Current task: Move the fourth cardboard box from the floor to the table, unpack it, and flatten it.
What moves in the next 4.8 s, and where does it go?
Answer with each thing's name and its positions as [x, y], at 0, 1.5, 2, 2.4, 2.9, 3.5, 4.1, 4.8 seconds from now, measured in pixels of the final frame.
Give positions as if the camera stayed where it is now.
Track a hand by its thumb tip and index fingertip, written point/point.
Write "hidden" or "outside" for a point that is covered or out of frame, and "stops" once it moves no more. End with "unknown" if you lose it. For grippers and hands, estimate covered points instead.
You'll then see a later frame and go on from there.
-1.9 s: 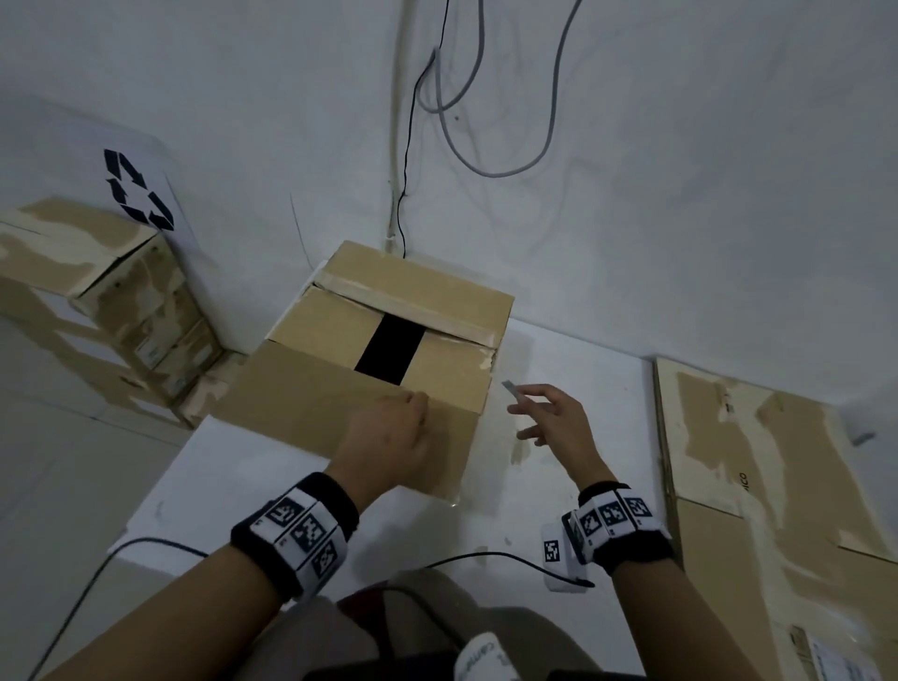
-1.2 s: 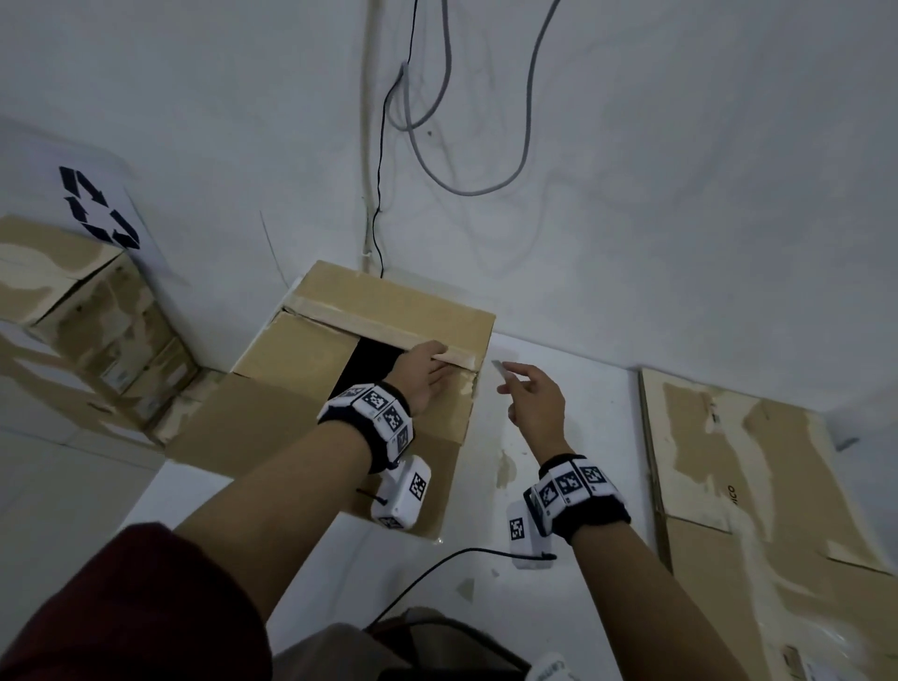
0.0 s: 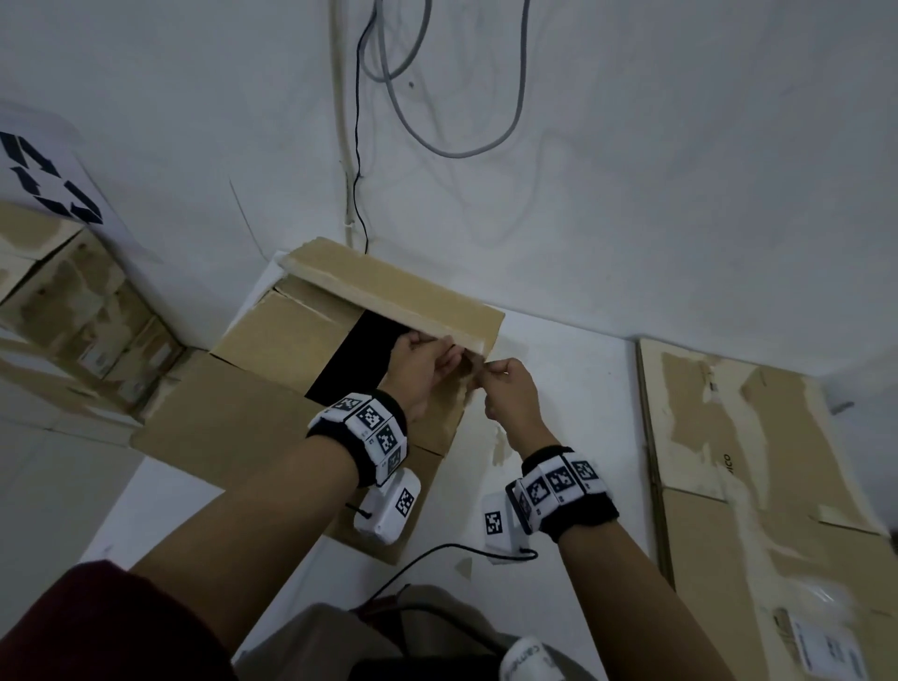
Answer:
cardboard box with shipping label: [351, 372] [377, 372] [375, 404] [371, 413] [379, 402] [345, 395] [408, 395] [399, 400]
left hand: [448, 340]/[440, 336] [366, 349]/[329, 268] [188, 314]/[217, 327] [286, 404]/[221, 355] [259, 392]/[255, 379] [237, 398]/[263, 419] [449, 377]/[420, 301] [329, 426]/[310, 453]
right hand: [480, 365]/[487, 373] [397, 346]/[464, 279] [564, 389]/[586, 347] [437, 463]/[458, 433] [423, 500]/[461, 478] [382, 397]/[405, 408] [472, 364]/[477, 392] [437, 387]/[453, 376]

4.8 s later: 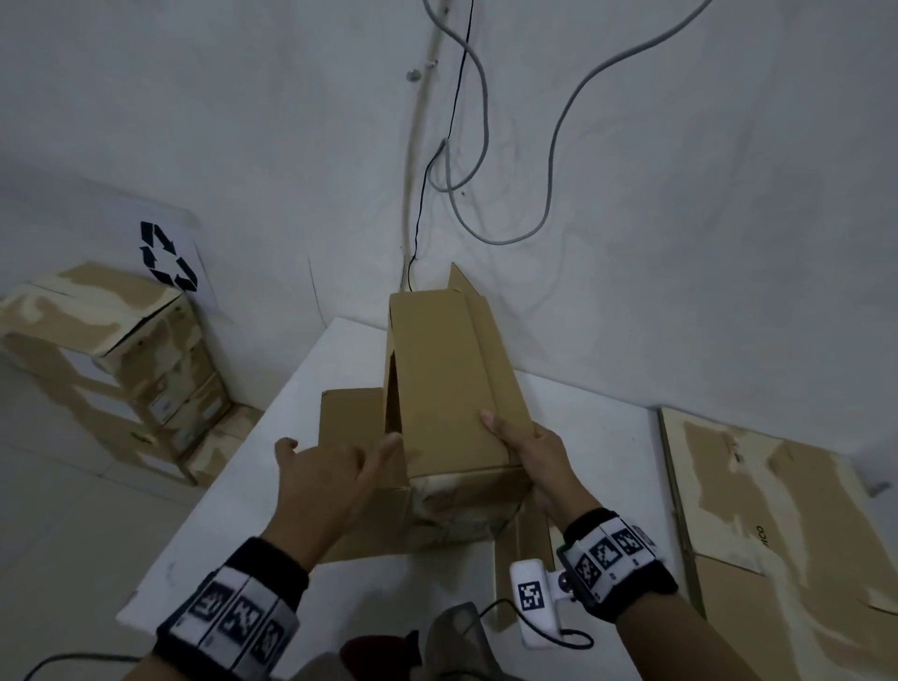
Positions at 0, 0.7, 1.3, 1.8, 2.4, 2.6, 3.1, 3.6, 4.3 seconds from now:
cardboard box with shipping label: [449, 428] [434, 422] [422, 421] [406, 457] [404, 444] [398, 453] [393, 458] [397, 459] [402, 457]
left hand: [397, 439]/[371, 471] [376, 300]/[387, 335] [421, 504]/[388, 382] [323, 443]/[303, 477] [361, 397]/[348, 419] [360, 427]/[350, 429] [310, 460]/[289, 428] [341, 545]/[349, 502] [391, 434]/[391, 409]
right hand: [482, 416]/[492, 416] [463, 423]/[474, 431] [444, 481]/[501, 422] [483, 469]/[473, 486] [468, 424]/[470, 449] [459, 432]/[475, 451] [476, 520]/[497, 493] [410, 557]/[427, 518] [420, 438]/[436, 415]

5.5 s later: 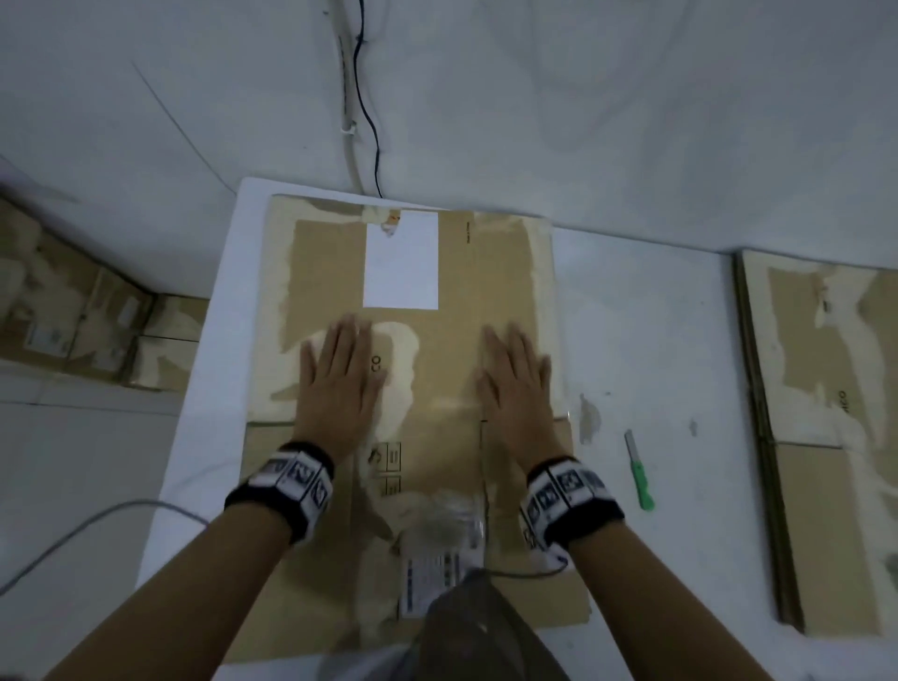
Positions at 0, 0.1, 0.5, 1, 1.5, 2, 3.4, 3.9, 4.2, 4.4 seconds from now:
cardboard box with shipping label: [415, 400] [413, 403] [410, 403] [417, 442] [467, 503] [737, 464] [858, 440] [785, 331] stops
left hand: [376, 370]/[360, 329] [365, 418]/[352, 371] [347, 444]/[322, 397] [264, 462]/[240, 452] [297, 540]/[303, 545] [645, 448]/[632, 448] [824, 473]/[762, 405] unknown
right hand: [483, 370]/[490, 329] [497, 417]/[507, 372] [501, 438]/[513, 396] [555, 460]/[569, 447] [640, 555]/[646, 532] outside outside unknown

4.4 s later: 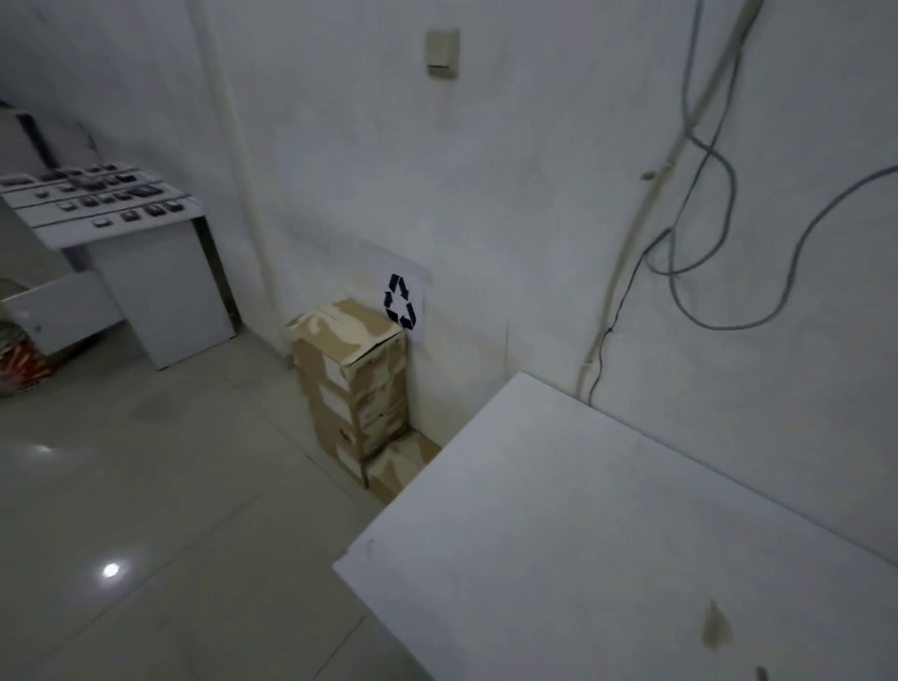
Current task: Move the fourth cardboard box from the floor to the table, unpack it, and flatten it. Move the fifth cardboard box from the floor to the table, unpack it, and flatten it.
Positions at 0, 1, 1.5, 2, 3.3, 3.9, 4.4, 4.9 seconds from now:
taped cardboard box: [401, 465] [401, 465] [401, 465] [401, 465] [374, 482] [336, 388] [354, 337] [443, 395]

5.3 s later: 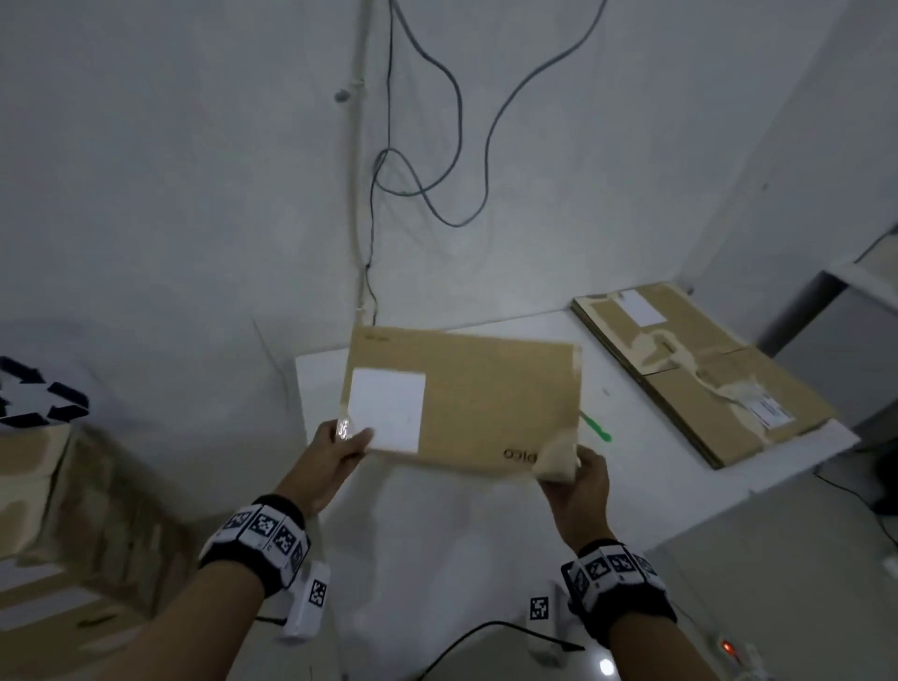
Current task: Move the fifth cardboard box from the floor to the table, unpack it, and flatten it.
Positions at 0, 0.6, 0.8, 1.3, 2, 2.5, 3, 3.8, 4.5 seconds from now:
taped cardboard box: [460, 402] [494, 407] [492, 409] [500, 411] [493, 419] [497, 420] [502, 416] [489, 412] [506, 396]
green utility knife: [595, 427] [595, 427] [591, 423] [584, 443] [464, 344] [436, 356] [447, 368] [542, 409] [584, 399]
left hand: [375, 425]/[361, 424] [396, 378]/[364, 376] [441, 380]/[399, 376] [449, 389]/[412, 383] [449, 382]/[411, 365] [451, 382]/[418, 365] [453, 381]/[418, 367] [446, 388]/[416, 371] [570, 406]/[559, 400]
right hand: [570, 452]/[559, 450] [591, 452]/[578, 445] [597, 439]/[594, 430] [593, 450]/[593, 439] [464, 344]/[463, 348] [437, 356]/[432, 360] [460, 367]/[463, 376] [562, 402]/[553, 411] [589, 398]/[579, 401]

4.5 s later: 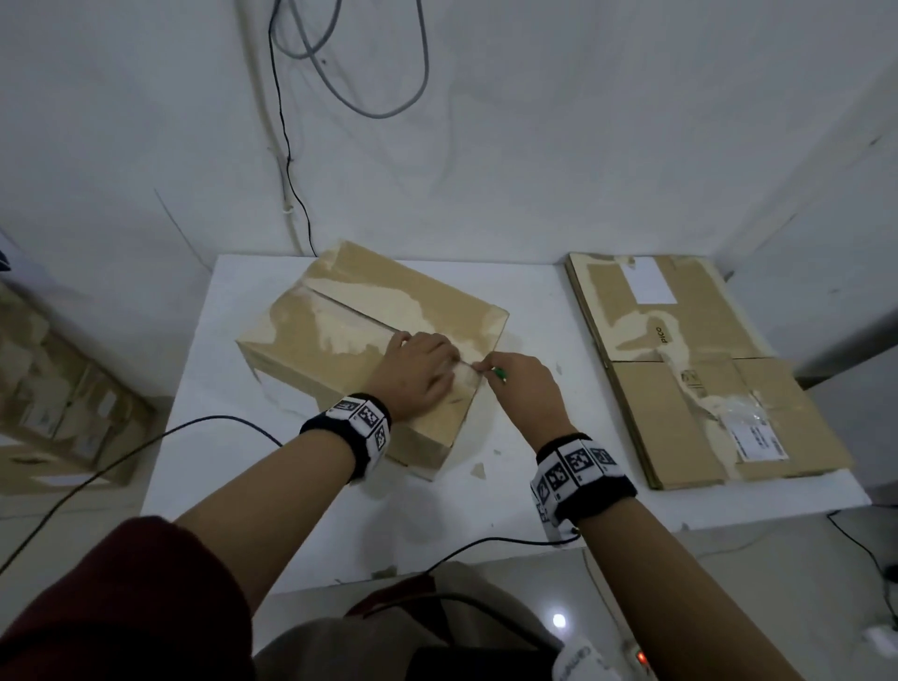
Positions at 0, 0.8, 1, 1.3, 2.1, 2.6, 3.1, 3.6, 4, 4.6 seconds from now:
green utility knife: [497, 371] [505, 367] [505, 363] [495, 363] [504, 387] [499, 377] [497, 383] [493, 387] [494, 419] [490, 388]
left hand: [452, 374]/[453, 364] [485, 391]/[457, 364] [482, 385]/[458, 365] [468, 362]/[457, 365] [474, 366]/[460, 369] [471, 365]/[459, 369] [472, 368]/[461, 371] [470, 372]/[459, 376] [485, 376]/[466, 373] [412, 401]/[419, 369]
right hand: [487, 369]/[478, 371] [488, 366]/[482, 364] [489, 366]/[483, 367] [488, 368]/[487, 372] [495, 376]/[495, 382] [492, 371]/[495, 380] [494, 379]/[499, 390] [490, 387]/[495, 396] [493, 418]/[494, 423] [481, 382]/[473, 355]

